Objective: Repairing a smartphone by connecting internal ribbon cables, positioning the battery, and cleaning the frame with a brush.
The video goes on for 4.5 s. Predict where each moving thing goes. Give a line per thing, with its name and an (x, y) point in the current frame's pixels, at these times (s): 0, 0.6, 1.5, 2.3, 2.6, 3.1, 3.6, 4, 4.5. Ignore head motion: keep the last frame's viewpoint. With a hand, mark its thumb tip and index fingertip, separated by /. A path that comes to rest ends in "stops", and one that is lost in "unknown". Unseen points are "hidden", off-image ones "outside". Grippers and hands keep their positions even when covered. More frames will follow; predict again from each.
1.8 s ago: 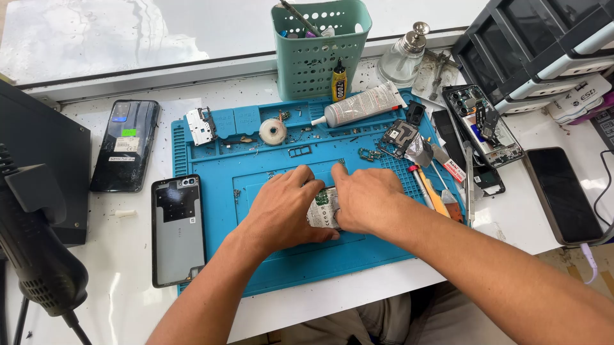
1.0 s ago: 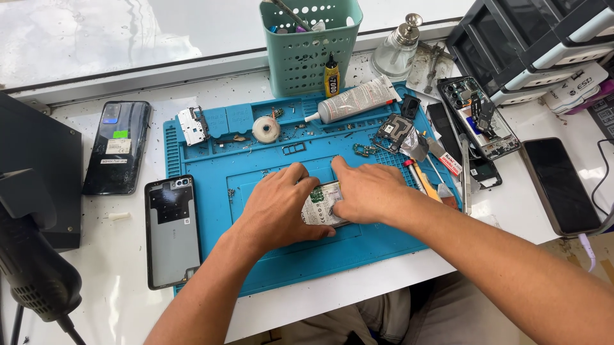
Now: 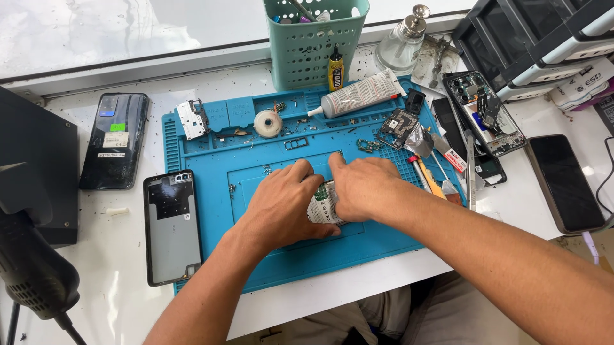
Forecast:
small black speaker module: hidden (362, 180) (381, 154) (331, 134) stops
right hand: (345, 195)/(342, 171) (372, 187)/(357, 176) (397, 163)/(392, 163) (343, 133)/(338, 127) (347, 136)/(341, 124) (359, 158)/(353, 146) (359, 166)/(350, 165) (355, 171)/(349, 169) (349, 178)/(347, 171)

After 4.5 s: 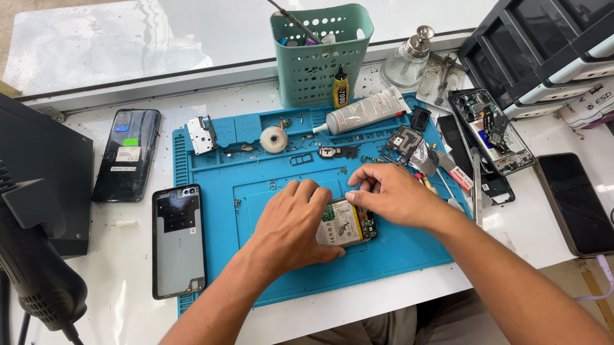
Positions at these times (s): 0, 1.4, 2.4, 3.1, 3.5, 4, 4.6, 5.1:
opened smartphone chassis: (335, 224) (368, 194) (360, 231) (318, 196) (308, 184) (309, 182) (308, 183) (303, 188)
silver phone battery with green pull tab: (339, 223) (378, 193) (367, 224) (318, 186) (305, 175) (306, 174) (305, 175) (299, 179)
left hand: (335, 251)/(327, 203) (347, 239)/(326, 160) (346, 255)/(377, 233) (319, 219)/(335, 170) (302, 210)/(321, 164) (294, 203)/(319, 166) (296, 202)/(319, 165) (300, 192)/(312, 174)
right hand: (352, 195)/(351, 188) (402, 175)/(398, 165) (374, 188)/(365, 178) (331, 145)/(340, 120) (385, 146)/(335, 134) (391, 157)/(336, 143) (389, 157)/(329, 147) (363, 162)/(315, 157)

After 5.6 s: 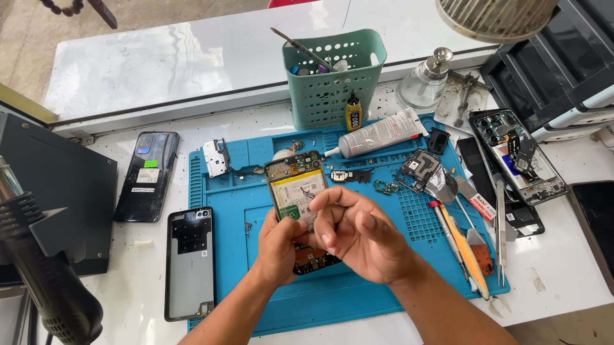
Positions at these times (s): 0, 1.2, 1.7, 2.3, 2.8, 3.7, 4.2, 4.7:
opened smartphone chassis: (304, 212) (312, 211) (313, 212) (327, 228) (320, 218) (317, 221) (318, 227) (321, 228)
silver phone battery with green pull tab: (300, 201) (310, 202) (312, 201) (320, 216) (319, 209) (313, 213) (315, 217) (320, 218)
left hand: (301, 224)/(302, 203) (310, 227)/(328, 201) (326, 231)/(340, 217) (320, 252)/(338, 245) (305, 234)/(330, 204) (305, 231)/(323, 219) (311, 234)/(312, 230) (310, 233)/(308, 231)
right hand: (360, 217)/(315, 208) (362, 202)/(341, 188) (371, 204)/(341, 184) (364, 215)/(339, 201) (320, 227)/(313, 207) (308, 227)/(305, 216) (312, 229)/(312, 230) (321, 231)/(324, 234)

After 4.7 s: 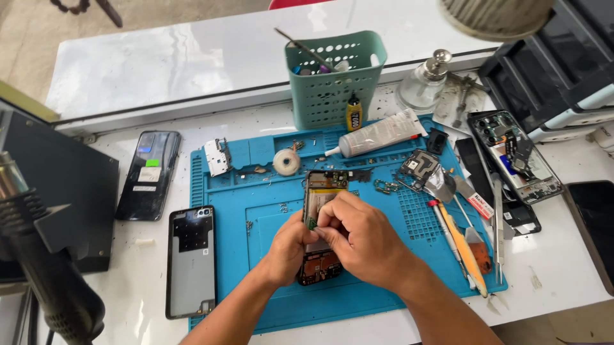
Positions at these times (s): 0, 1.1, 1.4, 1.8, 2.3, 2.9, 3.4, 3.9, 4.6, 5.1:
left hand: (312, 231)/(310, 230) (308, 234)/(329, 215) (308, 232)/(325, 222) (312, 232)/(332, 217) (320, 234)/(336, 229) (320, 248)/(349, 231) (321, 246)/(348, 227) (314, 223)/(340, 209) (316, 224)/(330, 226) (320, 221)/(339, 219)
right hand: (323, 229)/(326, 232) (316, 236)/(323, 227) (316, 241)/(323, 229) (323, 226)/(322, 233) (335, 221)/(342, 236) (339, 217)/(339, 230) (328, 220)/(322, 206) (325, 220)/(329, 213) (316, 226)/(330, 229) (315, 241)/(315, 232)

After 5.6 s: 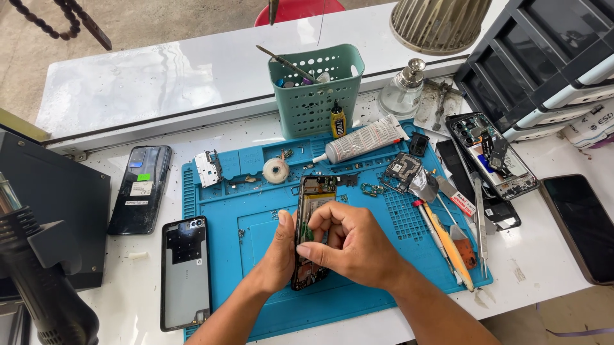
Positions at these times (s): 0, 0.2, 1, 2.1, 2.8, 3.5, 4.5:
opened smartphone chassis: (314, 231) (313, 232) (310, 236) (305, 235) (301, 236) (307, 232) (309, 236)
silver phone battery with green pull tab: (314, 220) (313, 221) (311, 224) (306, 220) (300, 217) (307, 220) (309, 221)
left hand: (283, 214)/(331, 221) (283, 215)/(335, 208) (288, 214)/(335, 233) (280, 211)/(334, 226) (296, 216)/(322, 239) (303, 221)/(324, 219) (300, 214)/(331, 205)
right hand: (299, 251)/(311, 234) (301, 237)/(315, 237) (296, 243)/(303, 249) (294, 228)/(301, 231) (289, 234)/(276, 223) (293, 239)/(301, 229) (293, 234)/(310, 254)

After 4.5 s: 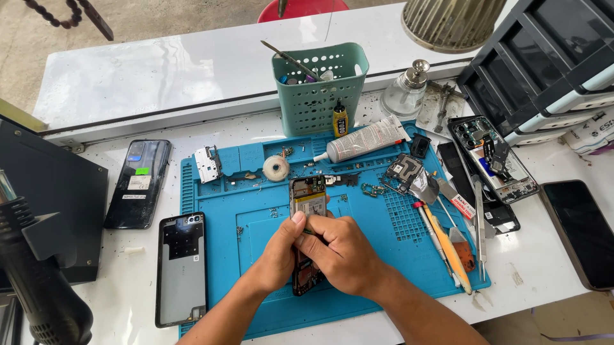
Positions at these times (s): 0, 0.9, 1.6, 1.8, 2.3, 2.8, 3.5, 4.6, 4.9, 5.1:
opened smartphone chassis: (309, 235) (314, 230) (294, 223) (290, 219) (293, 222) (314, 264) (317, 274) (310, 257) (309, 261) (314, 250)
silver phone battery with green pull tab: (310, 219) (320, 216) (331, 208) (331, 198) (331, 202) (363, 165) (249, 155) stops
left hand: (301, 212)/(332, 205) (302, 208)/(336, 221) (270, 201)/(304, 190) (270, 198)/(301, 187) (269, 192)/(299, 188) (321, 230)/(348, 253) (332, 244)/(348, 282) (312, 228)/(346, 250) (307, 215)/(350, 246) (277, 194)/(343, 230)
right hand: (294, 233)/(310, 253) (302, 228)/(317, 247) (334, 207)/(344, 227) (338, 194)/(343, 194) (343, 179)/(336, 177) (383, 158)/(367, 156) (254, 157)/(263, 133) (325, 199)/(314, 195) (313, 207)/(305, 200) (324, 194)/(320, 194)

